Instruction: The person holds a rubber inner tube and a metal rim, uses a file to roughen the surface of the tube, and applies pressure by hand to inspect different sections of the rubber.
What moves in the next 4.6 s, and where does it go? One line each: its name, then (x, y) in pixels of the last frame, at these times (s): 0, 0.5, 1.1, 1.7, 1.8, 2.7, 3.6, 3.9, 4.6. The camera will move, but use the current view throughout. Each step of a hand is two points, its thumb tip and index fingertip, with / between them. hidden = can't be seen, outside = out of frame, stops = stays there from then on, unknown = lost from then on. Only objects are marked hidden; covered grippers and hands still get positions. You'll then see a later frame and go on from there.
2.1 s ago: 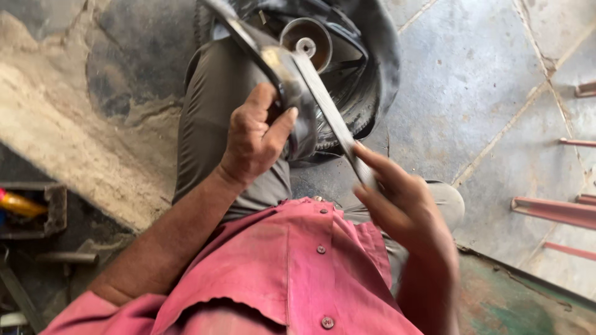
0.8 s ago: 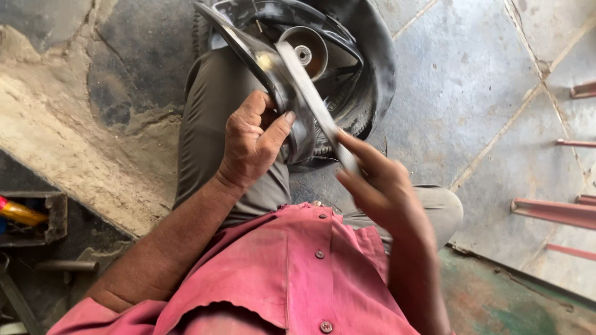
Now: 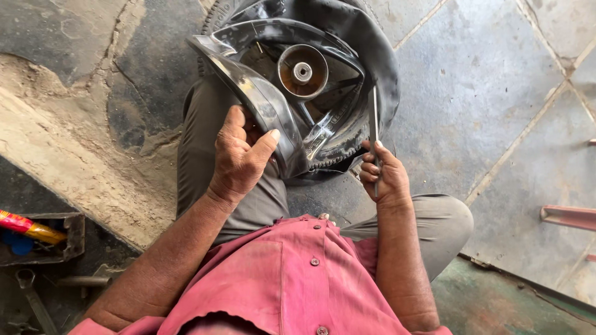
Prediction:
flat metal file: (374, 130) (386, 114) (314, 113) (288, 114) (299, 127) (310, 134) (321, 138) (299, 119) (308, 149)
left hand: (276, 134)/(264, 120) (277, 132)/(267, 111) (276, 132)/(272, 118) (275, 132)/(273, 120) (274, 130)/(271, 117) (273, 134)/(270, 116) (277, 135)/(280, 122) (279, 131)/(282, 117) (278, 135)/(278, 126)
right hand: (380, 141)/(366, 142) (380, 138)/(372, 127) (335, 181)/(339, 145) (315, 185)/(318, 148) (324, 193)/(324, 154) (334, 200)/(333, 163) (343, 205)/(342, 168) (328, 188)/(329, 151) (333, 211)/(329, 174)

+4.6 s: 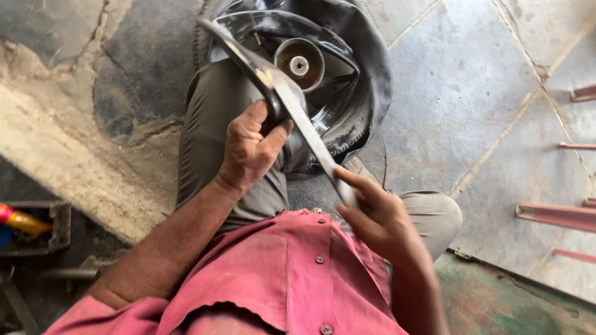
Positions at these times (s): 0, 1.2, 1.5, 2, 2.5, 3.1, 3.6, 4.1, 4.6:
flat metal file: (314, 140) (319, 122) (299, 103) (304, 109) (311, 114) (322, 140) (311, 135) (298, 121) (295, 109)
black rubber inner tube: (277, 86) (274, 92) (266, 85) (268, 90) (267, 87) (283, 86) (276, 86) (264, 83) (263, 81)
left hand: (286, 123)/(287, 114) (284, 125)/(274, 117) (285, 125)/(280, 114) (285, 127)/(277, 120) (282, 125)/(276, 116) (288, 125)/(282, 118) (291, 124)/(283, 121) (289, 123)/(280, 121) (288, 124)/(276, 122)
right hand: (337, 203)/(334, 166) (343, 189)/(341, 150) (335, 181)/(334, 147) (336, 179)/(335, 144) (339, 183)/(338, 146) (340, 202)/(338, 160) (338, 200)/(337, 164) (330, 192)/(330, 154) (331, 187)/(330, 152)

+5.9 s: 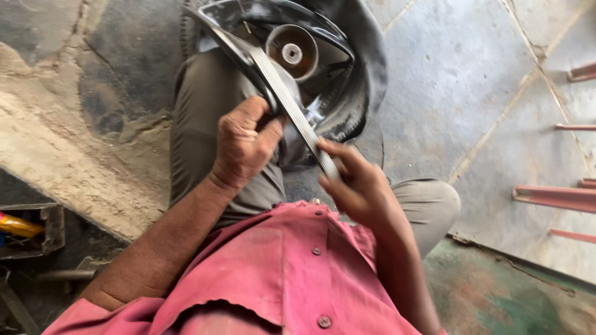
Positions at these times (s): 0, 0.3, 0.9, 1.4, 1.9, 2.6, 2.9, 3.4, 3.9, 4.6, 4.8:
flat metal file: (293, 112) (315, 141) (297, 116) (293, 100) (296, 96) (314, 135) (302, 103) (308, 110) (311, 118) (286, 99) (304, 114)
left hand: (285, 121)/(282, 117) (280, 118)/(273, 118) (285, 118)/(279, 118) (280, 116)/(281, 109) (279, 117)/(282, 105) (275, 120)/(270, 108) (274, 118)/(273, 102) (276, 119)/(275, 106) (274, 118)/(269, 110) (280, 122)/(272, 117) (275, 121)/(269, 111)
right hand: (326, 186)/(326, 147) (345, 203)/(340, 165) (328, 186)/(327, 150) (324, 173)/(324, 138) (326, 171)/(326, 135) (338, 195)/(334, 157) (328, 171)/(328, 135) (335, 179)/(335, 142) (339, 188)/(337, 150) (320, 174)/(319, 136) (334, 185)/(333, 148)

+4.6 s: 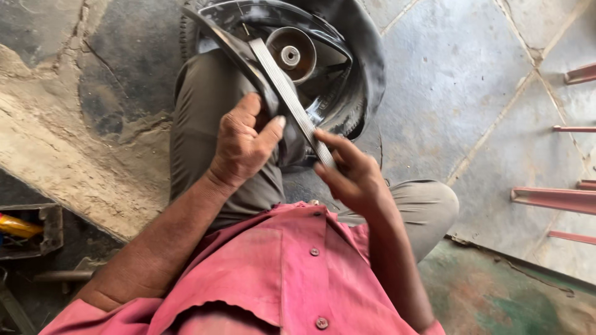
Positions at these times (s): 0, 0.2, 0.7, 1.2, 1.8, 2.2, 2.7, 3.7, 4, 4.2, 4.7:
flat metal file: (291, 100) (308, 115) (317, 128) (316, 142) (296, 111) (307, 132) (300, 123) (293, 96) (313, 134) (295, 102) (303, 110)
black rubber inner tube: (259, 76) (261, 79) (265, 81) (270, 78) (258, 77) (269, 81) (260, 79) (261, 78) (273, 82) (258, 82) (259, 84)
right hand: (323, 174)/(323, 137) (337, 186)/(336, 148) (341, 195)/(338, 156) (338, 200)/(333, 161) (328, 182)/(328, 146) (333, 194)/(331, 157) (332, 188)/(331, 153) (323, 170)/(323, 136) (337, 197)/(335, 161) (326, 173)/(326, 140) (332, 177)/(331, 141)

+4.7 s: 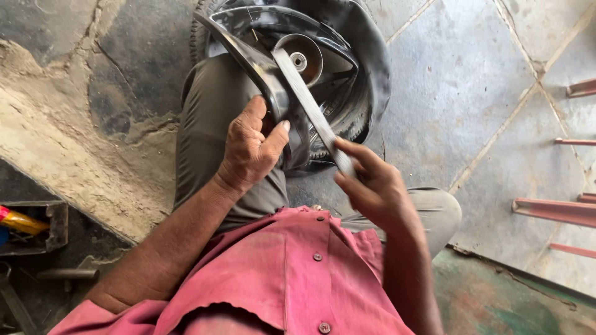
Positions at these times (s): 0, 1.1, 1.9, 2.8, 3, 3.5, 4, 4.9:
flat metal file: (313, 111) (325, 132) (364, 101) (343, 76) (341, 71) (343, 105) (344, 122) (343, 107)
black rubber inner tube: (272, 84) (283, 86) (283, 95) (286, 99) (286, 94) (286, 100) (293, 97) (295, 99)
left hand: (286, 120)/(280, 113) (286, 127)/(289, 109) (291, 140)/(294, 113) (279, 107)/(265, 122) (287, 117)/(284, 105) (293, 137)/(295, 120) (296, 133)/(296, 119) (297, 132)/(298, 117)
right hand: (340, 179)/(340, 143) (345, 194)/(344, 155) (351, 142)/(344, 129) (323, 122)/(319, 101) (322, 126)/(318, 104) (349, 159)/(339, 145) (366, 181)/(335, 164) (339, 189)/(357, 145)

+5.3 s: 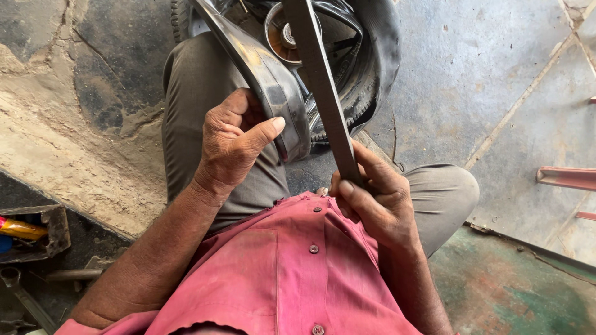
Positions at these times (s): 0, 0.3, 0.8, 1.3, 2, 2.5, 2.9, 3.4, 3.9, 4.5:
flat metal file: (326, 98) (322, 104) (301, 125) (299, 111) (316, 129) (315, 138) (312, 128) (307, 138) (304, 128) (290, 90)
black rubber inner tube: (274, 84) (267, 84) (259, 74) (257, 75) (260, 79) (265, 69) (255, 76) stops
left hand: (279, 124)/(278, 107) (276, 120)/(276, 110) (283, 122)/(281, 119) (284, 122)/(285, 114) (278, 122)/(278, 108) (282, 125)/(278, 122) (273, 124)/(267, 121) (276, 125)/(266, 129) (277, 122)/(269, 123) (276, 123)/(267, 120)
right hand: (346, 188)/(350, 142) (348, 188)/(356, 143) (327, 184)/(330, 133) (328, 175)/(331, 131) (337, 188)/(338, 140) (337, 195)/(339, 147) (335, 191)/(337, 145) (331, 195)/(333, 149) (333, 190)/(334, 146) (326, 170)/(328, 126)

